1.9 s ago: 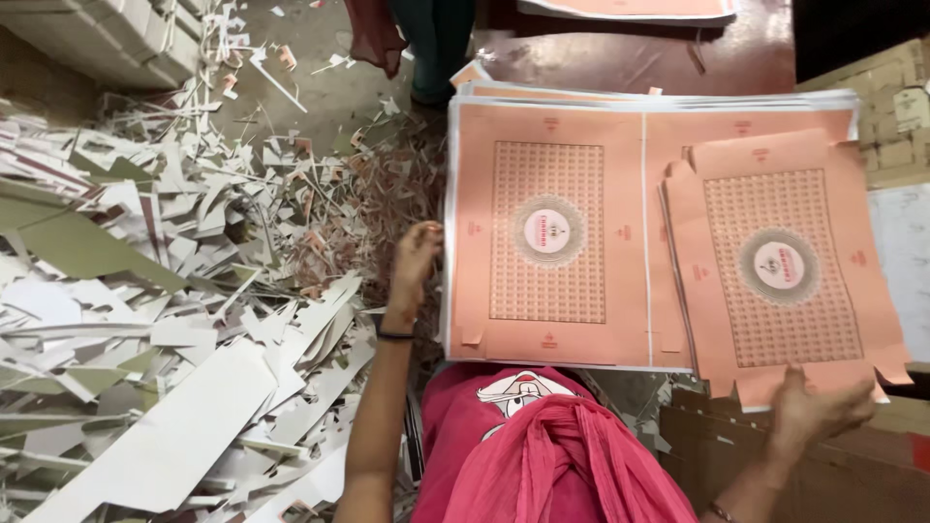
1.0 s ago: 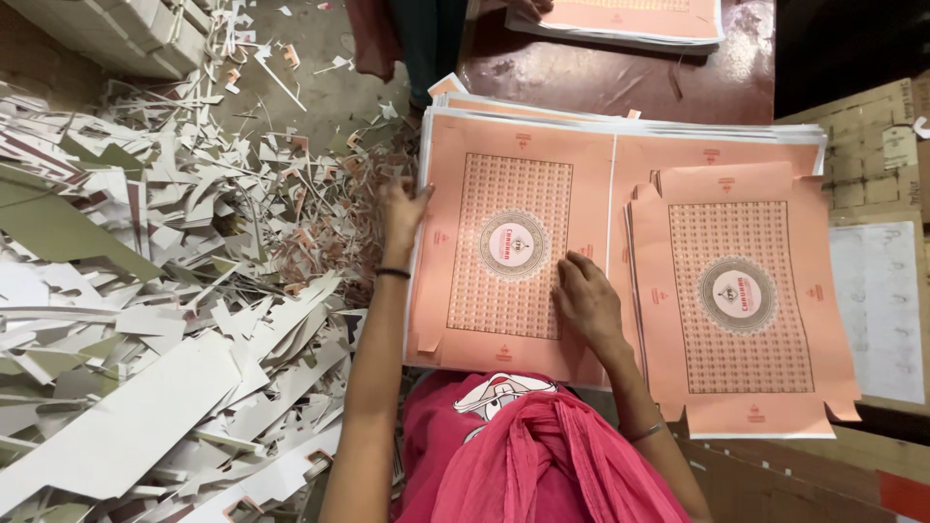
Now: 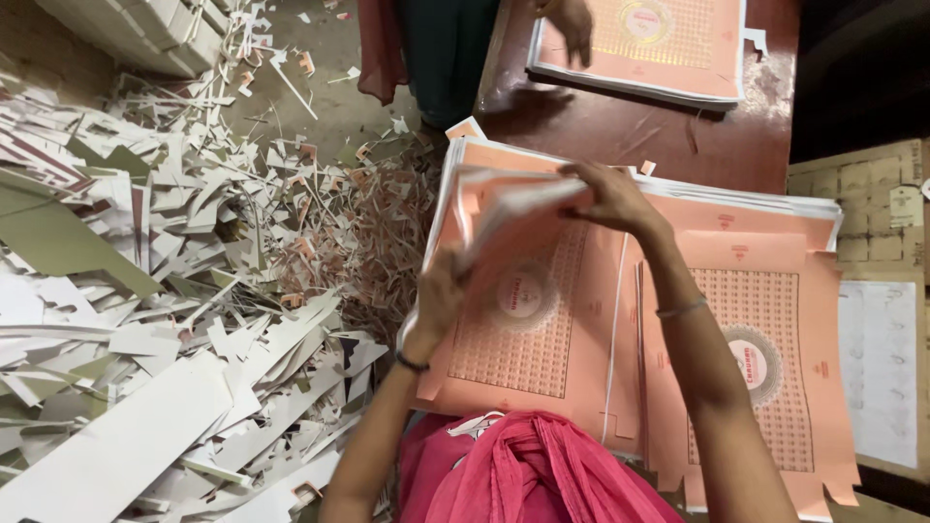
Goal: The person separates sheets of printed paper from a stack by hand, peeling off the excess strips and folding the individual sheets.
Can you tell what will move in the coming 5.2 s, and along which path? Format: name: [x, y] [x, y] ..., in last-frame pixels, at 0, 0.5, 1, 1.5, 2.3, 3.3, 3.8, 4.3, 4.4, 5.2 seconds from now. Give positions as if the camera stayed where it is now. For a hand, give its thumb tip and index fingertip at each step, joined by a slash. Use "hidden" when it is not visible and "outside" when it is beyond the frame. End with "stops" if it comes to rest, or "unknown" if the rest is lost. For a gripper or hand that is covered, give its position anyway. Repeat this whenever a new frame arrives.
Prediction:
bunch of peach printed sheets with white margins: [520, 283] [520, 291] [523, 292] [532, 287] [525, 296] [502, 293] [504, 289] [513, 292] [517, 292] [511, 297]
left hand: [468, 263]/[461, 257] [450, 246]/[439, 235] [493, 222]/[475, 196] [503, 241]/[493, 235] [470, 253]/[473, 257] [450, 214]/[470, 233] [473, 263]/[477, 246] [497, 245]/[499, 226] [497, 254]/[496, 232] [474, 260]/[480, 233]
right hand: [563, 216]/[563, 172] [515, 202]/[522, 169] [500, 214]/[517, 160] [487, 202]/[492, 200] [511, 218]/[510, 205] [524, 255]/[525, 246] [488, 217]/[469, 219] [491, 279]/[478, 273] [478, 283]/[477, 277] [472, 340]/[479, 331]

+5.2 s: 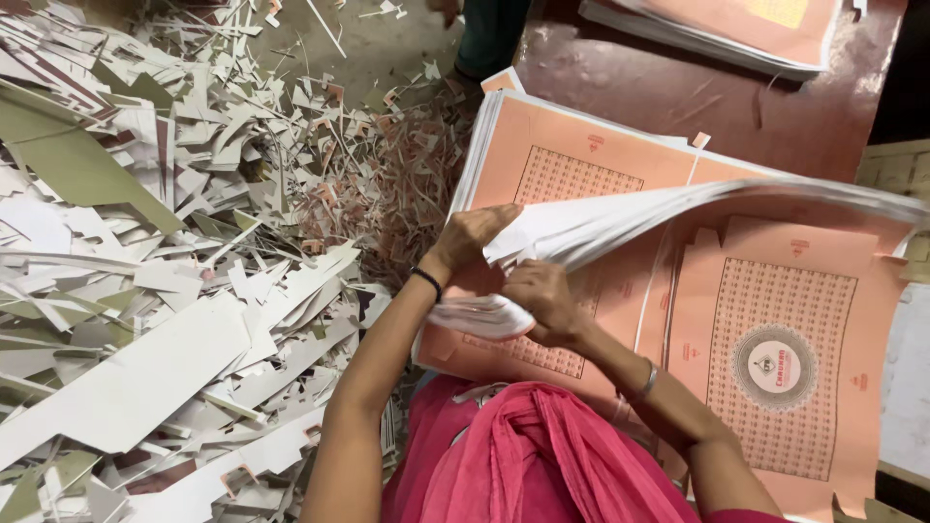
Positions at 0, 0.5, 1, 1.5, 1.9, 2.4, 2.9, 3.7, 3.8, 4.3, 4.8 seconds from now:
bunch of peach printed sheets with white margins: [549, 276] [548, 279] [540, 267] [540, 262] [532, 268] [529, 267] [529, 264] [534, 266] [529, 264] [536, 258] [538, 257]
bunch of white paper trim strips: [482, 315] [480, 345] [561, 316] [537, 285] [537, 285] [537, 285] [537, 285] [537, 285] [537, 285] [537, 285] [577, 248]
left hand: [508, 231]/[518, 202] [498, 225]/[511, 207] [489, 197]/[501, 183] [520, 177]/[521, 150] [493, 159]/[510, 165] [509, 166]/[510, 166] [509, 189]/[501, 165] [502, 202]/[513, 181] [494, 204]/[511, 184] [535, 165]/[521, 148] [524, 158]/[526, 140]
right hand: [502, 316]/[510, 308] [515, 349]/[519, 325] [558, 325]/[563, 322] [571, 195]/[578, 162] [523, 203]/[532, 182] [524, 192]/[532, 185] [526, 176]/[524, 166] [513, 178]/[529, 174] [538, 141]/[535, 151] [585, 170]/[584, 134] [640, 171]/[628, 176]

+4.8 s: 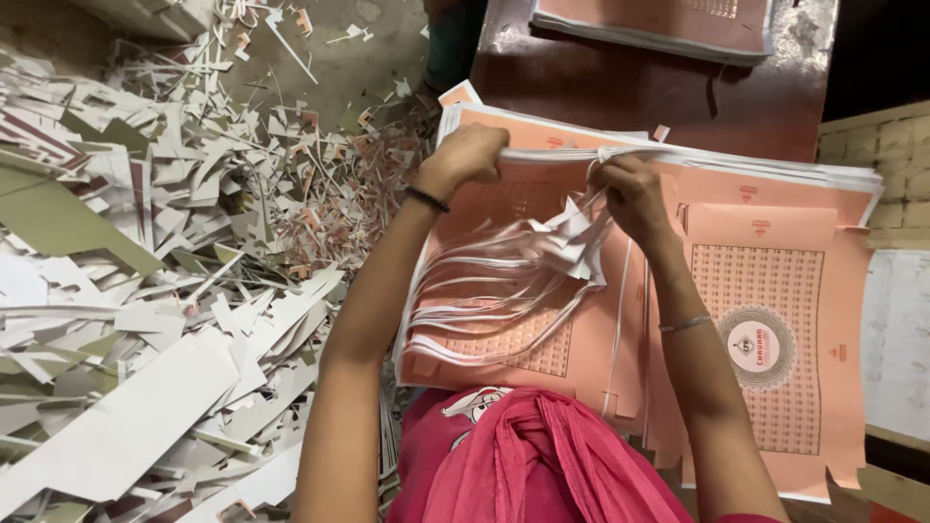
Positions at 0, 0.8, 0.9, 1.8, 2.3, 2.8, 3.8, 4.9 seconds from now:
bunch of peach printed sheets with white margins: [516, 266] [519, 284] [513, 282] [520, 270] [518, 260] [525, 254] [530, 257] [531, 262]
bunch of white paper trim strips: [541, 261] [560, 275] [565, 259] [613, 327] [608, 307] [626, 276] [643, 268] [643, 268]
left hand: [494, 169]/[493, 151] [568, 183]/[557, 179] [555, 183]/[550, 184] [556, 177]/[550, 180] [598, 186]/[578, 177] [559, 187]/[559, 175] [586, 171]/[586, 165] [582, 198]/[579, 167]
right hand: [607, 173]/[595, 179] [586, 176]/[588, 169] [604, 158]/[597, 156] [655, 167]/[654, 121] [620, 149]/[619, 149] [613, 152]/[617, 150] [606, 129]/[616, 130] [591, 132]/[594, 134]

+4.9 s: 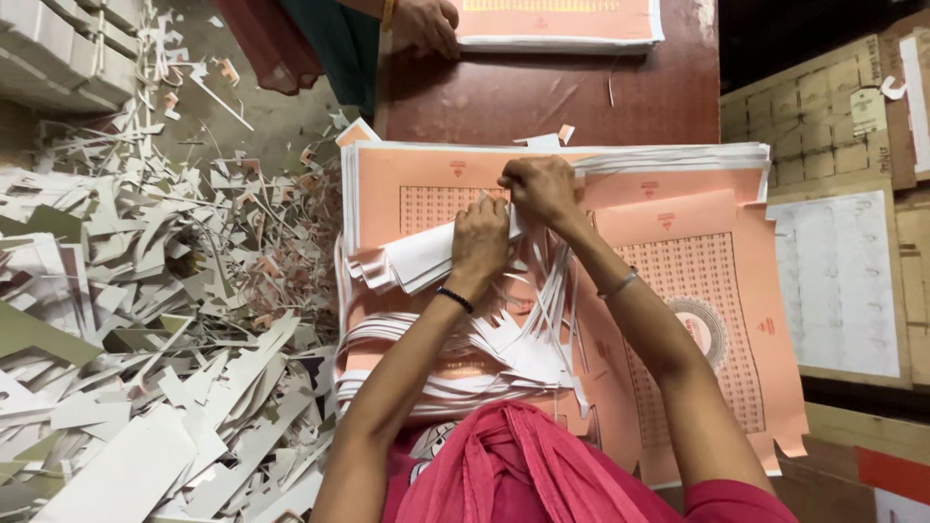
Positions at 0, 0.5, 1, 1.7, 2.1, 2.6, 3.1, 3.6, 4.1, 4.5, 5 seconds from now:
bunch of peach printed sheets with white margins: [465, 312] [465, 322] [465, 326] [453, 311] [452, 320] stops
bunch of white paper trim strips: [520, 343] [520, 343] [520, 343] [520, 343] [520, 343] [489, 339] [482, 344] stops
left hand: [508, 241]/[498, 212] [509, 258]/[502, 218] [518, 260]/[499, 219] [499, 223]/[494, 224] [492, 240]/[496, 226] [491, 248]/[496, 223] [491, 242]/[494, 231] [492, 245]/[495, 232] stops
right hand: [504, 178]/[508, 179] [487, 181]/[516, 193] [489, 191]/[510, 197] [532, 217]/[537, 216] [515, 212]/[517, 207] [564, 151]/[562, 154] [529, 206]/[520, 190] [530, 215]/[525, 204] [538, 189]/[532, 180] [528, 214]/[533, 206] [513, 198]/[521, 197]

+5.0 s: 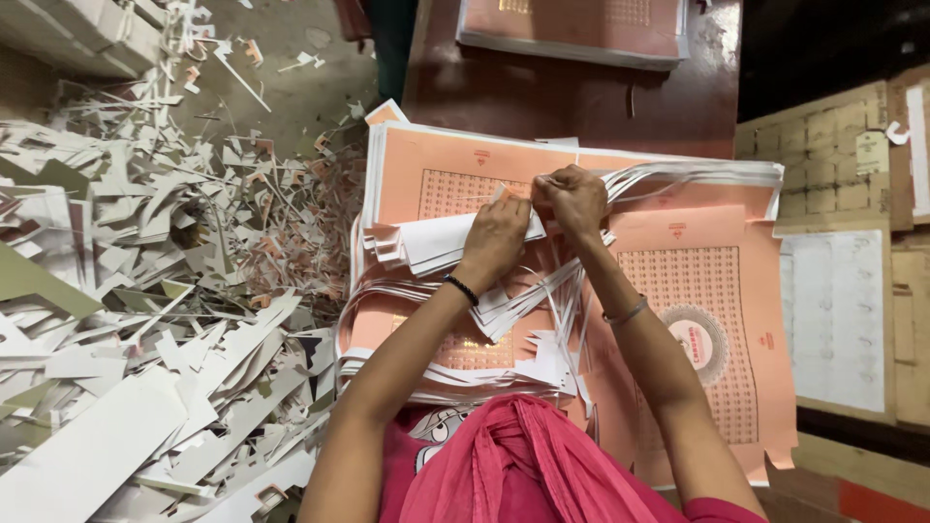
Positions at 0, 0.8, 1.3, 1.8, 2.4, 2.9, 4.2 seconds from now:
bunch of peach printed sheets with white margins: [462, 301] [462, 308] [463, 310] [451, 316] [470, 298] [482, 295] [491, 305]
bunch of white paper trim strips: [503, 311] [503, 311] [503, 311] [519, 333] [504, 332] [577, 371] [448, 354]
left hand: [516, 229]/[518, 211] [515, 245]/[524, 214] [525, 250]/[523, 228] [444, 270]/[472, 243] [467, 215]/[477, 202] [465, 214]/[481, 203] [462, 233]/[486, 221]
right hand: [537, 179]/[544, 179] [631, 145]/[620, 151] [559, 189]/[553, 183] [565, 151]/[573, 145] [558, 281]/[560, 268] [719, 418]/[702, 420] [646, 264]/[644, 267]

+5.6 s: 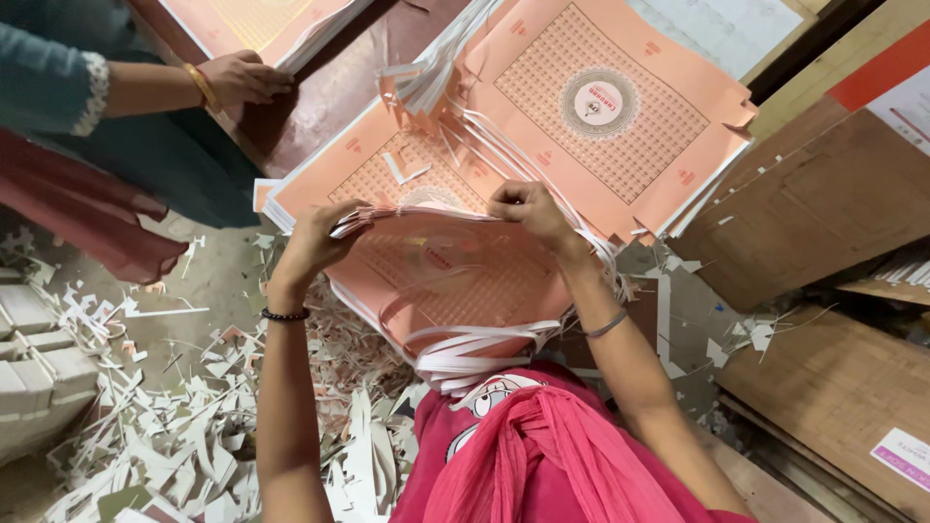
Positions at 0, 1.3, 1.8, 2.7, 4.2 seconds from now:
left hand: [369, 225]/[367, 208] [442, 181]/[436, 190] [438, 189]/[430, 200] [432, 223]/[429, 222] [476, 223]/[474, 229]
right hand: [487, 212]/[490, 216] [470, 183]/[474, 183] [553, 156]/[550, 153] [491, 216]/[492, 205] [537, 254]/[531, 224]

